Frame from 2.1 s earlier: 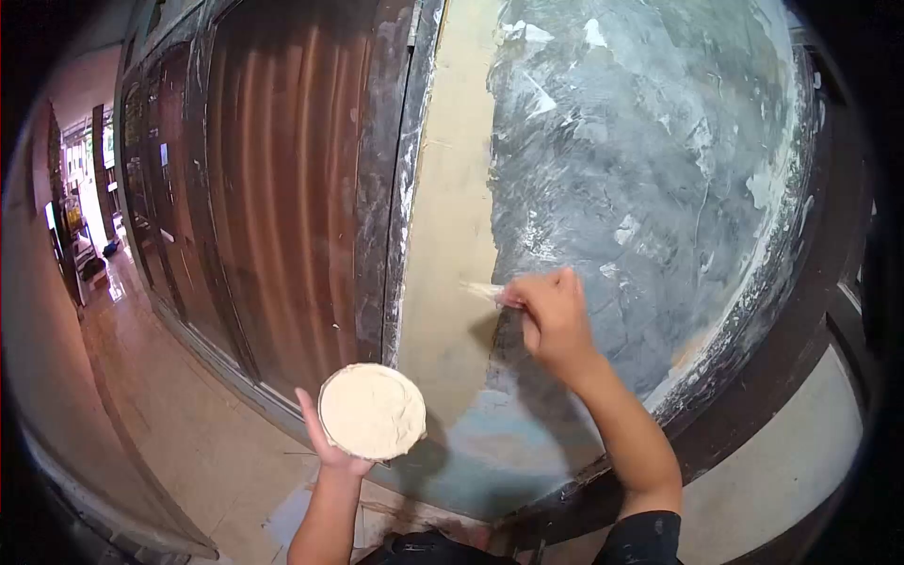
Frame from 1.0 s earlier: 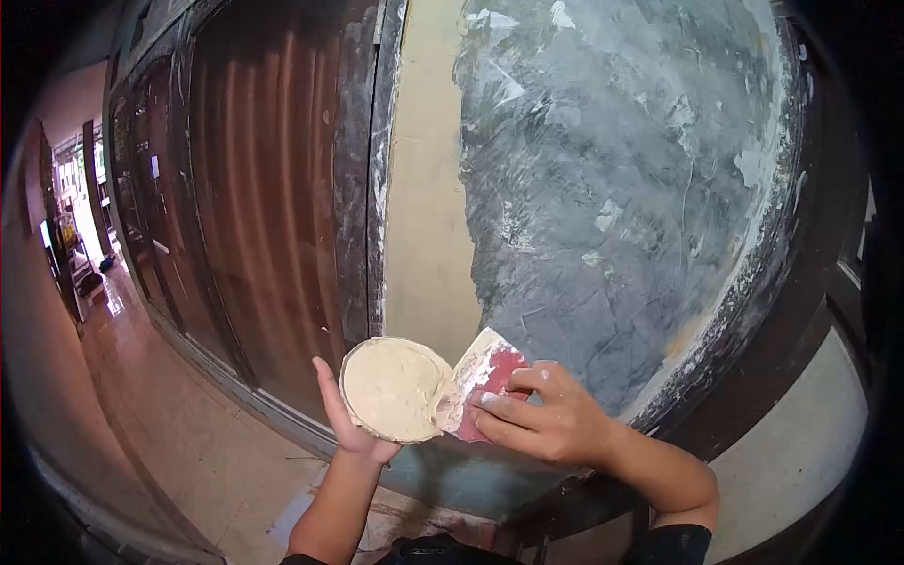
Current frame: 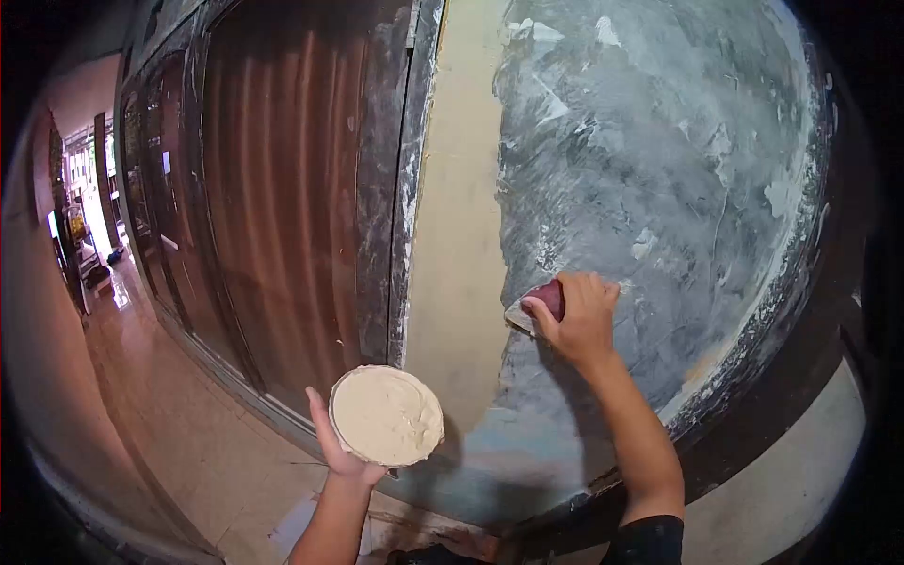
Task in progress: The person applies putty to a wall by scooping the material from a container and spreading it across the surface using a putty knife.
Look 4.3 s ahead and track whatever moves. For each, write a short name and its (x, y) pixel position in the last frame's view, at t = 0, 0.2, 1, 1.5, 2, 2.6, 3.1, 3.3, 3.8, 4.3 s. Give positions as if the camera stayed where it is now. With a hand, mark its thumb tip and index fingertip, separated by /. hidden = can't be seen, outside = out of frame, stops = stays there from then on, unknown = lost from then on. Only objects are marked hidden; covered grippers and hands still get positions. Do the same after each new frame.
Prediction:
round container of cream putty: (386, 415) (389, 415) (391, 420) (428, 415) (457, 408) (459, 389) (456, 369) (444, 370) (400, 373) (398, 372)
red putty knife: (537, 305) (538, 302) (525, 314) (565, 338) (574, 378) (562, 379) (564, 285) (547, 277) (527, 286) (531, 273)
left hand: (306, 390)/(377, 369) (308, 391)/(378, 371) (310, 401)/(380, 375) (336, 385)/(420, 362) (352, 373)/(455, 346) (372, 348)/(465, 333) (366, 322)/(463, 313) (351, 326)/(443, 313) (311, 335)/(398, 319) (310, 335)/(393, 317)
right hand: (528, 302)/(553, 283) (527, 301)/(554, 283) (515, 316)/(538, 297) (580, 368)/(572, 361) (593, 428)/(584, 415) (583, 428)/(574, 414) (591, 300)/(586, 271) (550, 270)/(559, 243) (518, 283)/(540, 262) (524, 269)/(547, 251)

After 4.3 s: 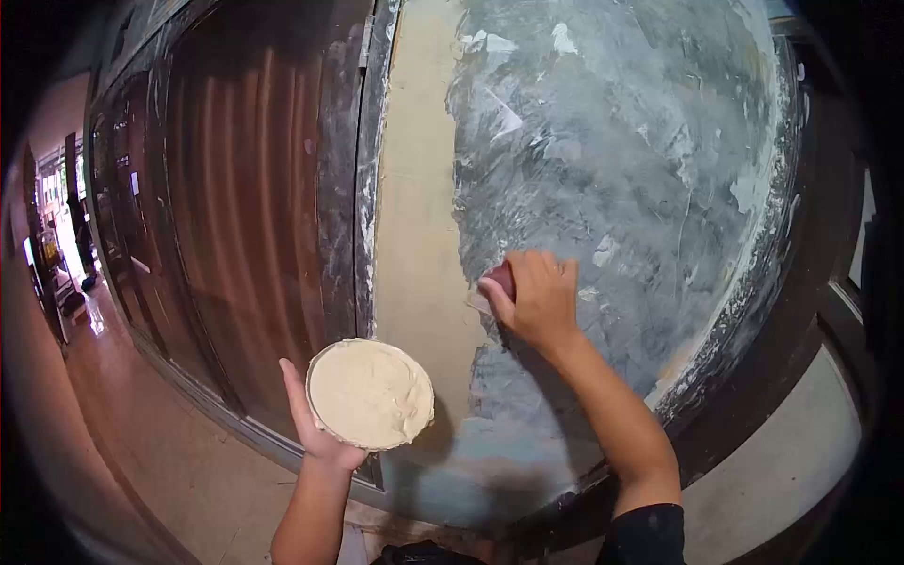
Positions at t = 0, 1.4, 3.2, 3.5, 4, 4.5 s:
round container of cream putty: (369, 394) (367, 401) (403, 388) (412, 388) (405, 385) (376, 383)
red putty knife: (493, 288) (489, 283) (478, 353) (480, 346) (479, 275) (491, 269)
left hand: (280, 364)/(359, 341) (278, 369)/(363, 348) (314, 349)/(405, 333) (323, 348)/(415, 334) (318, 345)/(406, 330) (293, 351)/(371, 333)
right hand: (485, 284)/(508, 265) (479, 285)/(502, 266) (487, 399)/(469, 383) (486, 376)/(471, 357) (510, 280)/(502, 264) (494, 256)/(506, 240)

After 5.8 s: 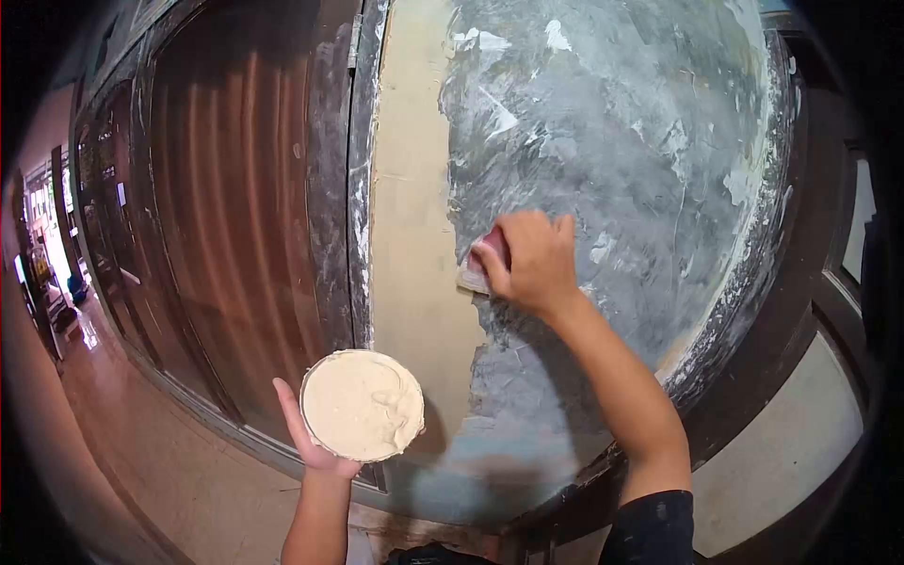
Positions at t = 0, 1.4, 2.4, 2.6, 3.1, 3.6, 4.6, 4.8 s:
round container of cream putty: (362, 405) (356, 412) (348, 415) (342, 418) (331, 424) (341, 439) stops
red putty knife: (483, 261) (483, 269) (483, 245) (473, 288) (481, 280) (437, 370) (430, 396) (427, 394)
left hand: (275, 384)/(349, 355) (269, 393)/(340, 362) (261, 392)/(334, 366) (256, 396)/(327, 368) (248, 400)/(320, 373) (256, 410)/(328, 387) (257, 398)/(342, 381) (256, 399)/(340, 378)
right hand: (476, 249)/(497, 239) (473, 262)/(497, 250) (475, 237)/(501, 228) (472, 267)/(494, 253) (475, 270)/(496, 257) (424, 333)/(442, 320) (441, 441)/(422, 428) (438, 439)/(418, 426)

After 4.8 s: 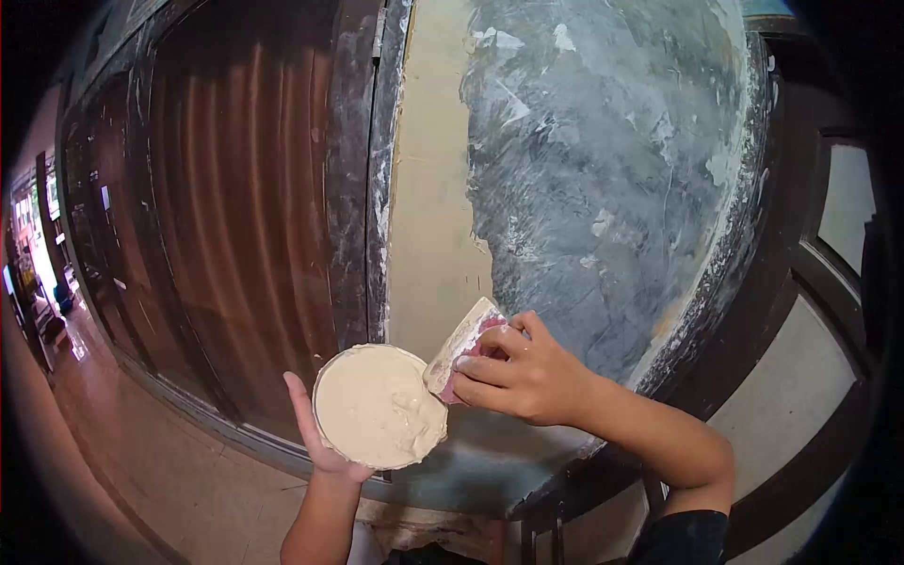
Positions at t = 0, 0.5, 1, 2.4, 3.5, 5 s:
round container of cream putty: (380, 405) (385, 415) (379, 418) (342, 395) (331, 403) (394, 419)
red putty knife: (465, 352) (455, 346) (512, 254) (496, 263) (509, 211) (475, 347)
left hand: (285, 376)/(370, 350) (293, 382)/(379, 359) (287, 389)/(370, 363) (260, 374)/(331, 347) (248, 395)/(311, 359) (305, 404)/(381, 371)
right hand: (477, 395)/(460, 383) (476, 383)/(456, 371) (520, 253)/(525, 232) (490, 263)/(510, 242) (498, 208)/(526, 190) (453, 327)/(464, 310)

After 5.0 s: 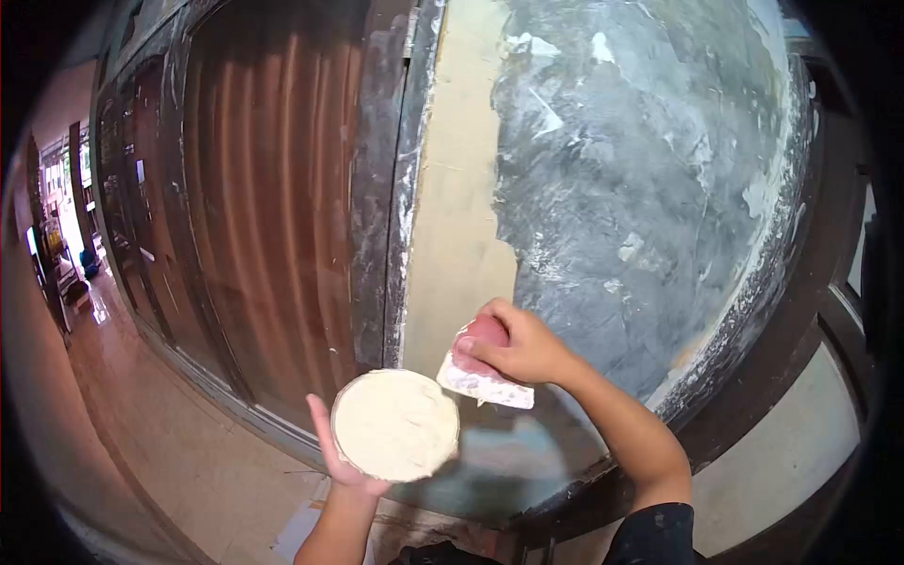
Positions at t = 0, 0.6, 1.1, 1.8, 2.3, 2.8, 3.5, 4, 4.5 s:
round container of cream putty: (394, 425) (434, 434) (443, 399) (488, 411) (513, 437) (446, 427) (415, 409) (408, 405) (407, 405)
red putty knife: (484, 363) (531, 358) (563, 349) (590, 345) (568, 316) (528, 217) (518, 227) (524, 181) (524, 192)
left hand: (308, 399)/(388, 376) (338, 392)/(437, 376) (342, 358)/(441, 339) (374, 360)/(492, 338) (417, 378)/(514, 374) (340, 383)/(441, 365) (316, 372)/(404, 350) (315, 368)/(399, 348) (313, 371)/(396, 347)
right hand: (464, 341)/(479, 324) (528, 346)/(546, 322) (575, 396)/(564, 383) (595, 395)/(586, 380) (582, 343)/(575, 324) (523, 204)/(542, 185) (516, 212)/(537, 195) (522, 174)/(543, 160) (518, 181)/(542, 169)

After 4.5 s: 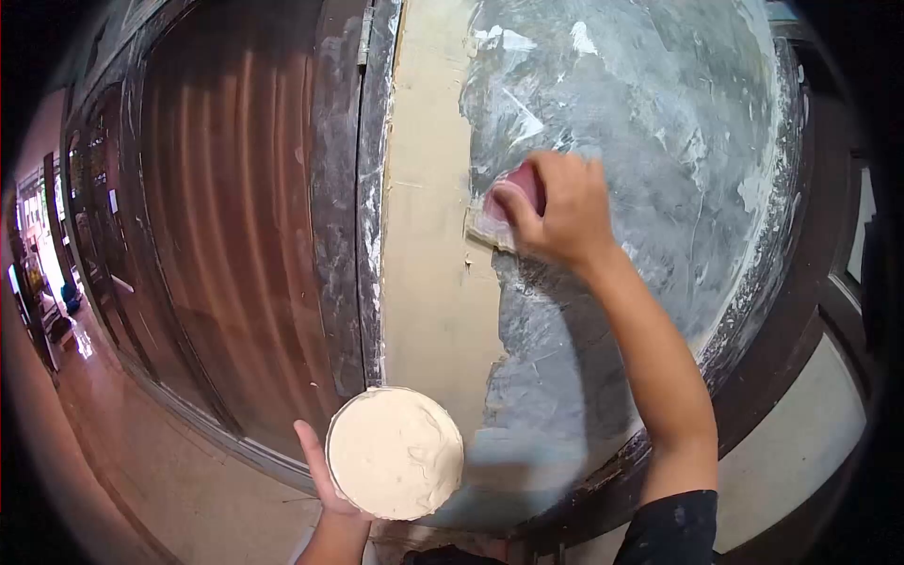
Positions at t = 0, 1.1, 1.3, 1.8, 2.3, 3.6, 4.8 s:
round container of cream putty: (394, 452) (380, 467) (376, 473) (368, 479) (398, 472) (447, 479) (457, 460)
red putty knife: (504, 209) (507, 201) (491, 261) (509, 263) (498, 359) (529, 449) (527, 461)
left hand: (290, 423)/(375, 391) (277, 440)/(358, 407) (274, 447)/(355, 412) (266, 457)/(346, 423) (296, 448)/(382, 417) (369, 464)/(441, 440) (390, 429)/(463, 420)
right hand: (496, 198)/(522, 181) (499, 192)/(528, 179) (488, 233)/(514, 215) (498, 249)/(523, 225) (479, 324)/(497, 312) (554, 452)/(540, 448) (545, 482)/(531, 481)

